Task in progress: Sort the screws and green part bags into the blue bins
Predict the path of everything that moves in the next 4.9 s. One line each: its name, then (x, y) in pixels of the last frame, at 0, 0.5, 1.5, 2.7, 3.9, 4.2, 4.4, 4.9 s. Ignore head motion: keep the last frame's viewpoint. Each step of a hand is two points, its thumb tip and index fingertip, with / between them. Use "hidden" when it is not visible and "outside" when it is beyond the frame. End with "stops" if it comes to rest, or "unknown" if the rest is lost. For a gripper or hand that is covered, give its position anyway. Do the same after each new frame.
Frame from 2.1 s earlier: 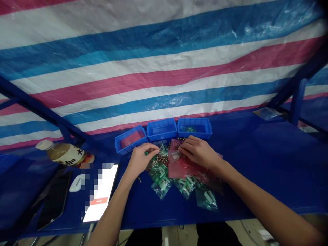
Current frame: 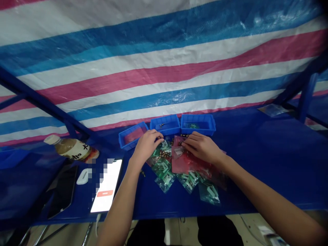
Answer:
left hand: (163, 139)/(164, 137) (169, 143)/(170, 143) (163, 137)/(164, 136) (172, 142)/(173, 140) (152, 131)/(151, 127) (159, 135)/(160, 132) (161, 136)/(162, 134) (181, 148)/(179, 146)
right hand: (184, 145)/(186, 148) (184, 146)/(186, 149) (185, 144)/(185, 145) (190, 145)/(187, 145) (194, 146)/(192, 148) (194, 149)/(188, 151) (193, 150)/(191, 152) (185, 147)/(184, 146)

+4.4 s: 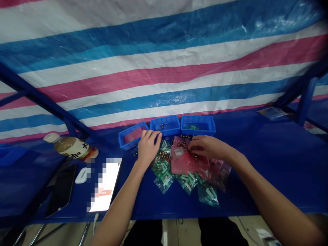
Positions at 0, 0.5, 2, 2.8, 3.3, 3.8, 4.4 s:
left hand: (161, 136)/(162, 134) (181, 148)/(179, 146) (178, 144)/(178, 144) (159, 131)/(158, 126) (168, 138)/(169, 137) (180, 148)/(179, 148) (169, 139)/(168, 131)
right hand: (193, 151)/(191, 153) (185, 148)/(184, 146) (186, 148)/(186, 147) (198, 157)/(196, 154) (192, 153)/(189, 152) (186, 151)/(181, 148) (198, 157)/(199, 156)

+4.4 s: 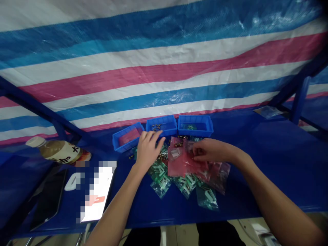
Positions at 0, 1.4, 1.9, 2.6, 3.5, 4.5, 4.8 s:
left hand: (165, 140)/(164, 132) (173, 146)/(174, 143) (173, 143)/(174, 143) (161, 136)/(161, 127) (175, 145)/(176, 145) (177, 144)/(179, 141) (177, 145)/(180, 142)
right hand: (196, 159)/(197, 158) (182, 145)/(180, 142) (182, 145)/(180, 143) (183, 145)/(180, 142) (183, 145)/(180, 144) (183, 145)/(180, 141) (183, 146)/(180, 140)

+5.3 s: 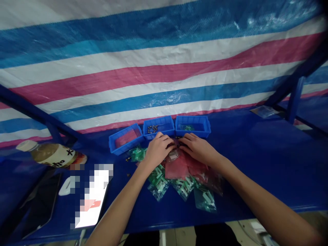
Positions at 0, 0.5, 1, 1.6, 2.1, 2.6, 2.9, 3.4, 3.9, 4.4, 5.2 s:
left hand: (175, 146)/(174, 145) (169, 146)/(170, 146) (165, 147)/(166, 148) (148, 134)/(147, 129) (163, 142)/(165, 136) (173, 148)/(173, 146) (162, 138)/(162, 138) (159, 139)/(161, 133) (174, 148)/(173, 143) (163, 138)/(164, 137) (171, 150)/(167, 153)

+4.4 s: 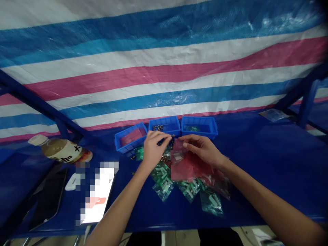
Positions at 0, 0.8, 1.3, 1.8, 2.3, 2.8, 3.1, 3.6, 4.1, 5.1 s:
small pink plastic bag with label: (181, 164) (182, 164) (175, 148) (187, 147) (178, 148) (175, 145) (172, 144) (173, 147) (171, 152) (144, 142)
left hand: (170, 138)/(170, 137) (177, 150)/(172, 153) (164, 134)/(163, 137) (181, 149)/(178, 145) (183, 157)/(179, 153) (175, 144)/(175, 144) (173, 142)/(175, 151) (173, 143)/(169, 138) (172, 141)/(176, 147) unknown
right hand: (184, 145)/(179, 140) (186, 154)/(184, 146) (183, 152)/(186, 154) (192, 140)/(192, 135) (188, 145)/(188, 145) (180, 156)/(177, 148) (184, 149)/(186, 147) (184, 148)/(183, 147) (190, 156)/(182, 153) (187, 150)/(178, 143)

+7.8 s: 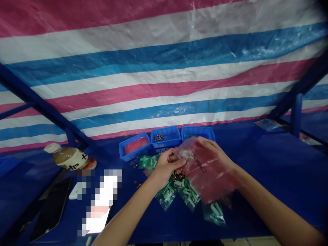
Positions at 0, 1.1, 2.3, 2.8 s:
small pink plastic bag: (184, 154) (175, 151) (183, 155) (143, 133)
left hand: (186, 160)/(182, 154) (176, 149)/(177, 148) (182, 155)/(181, 151) (142, 137)/(137, 133)
right hand: (200, 139)/(195, 145) (191, 146)/(184, 141) (182, 159)/(179, 156) (186, 156)/(184, 143)

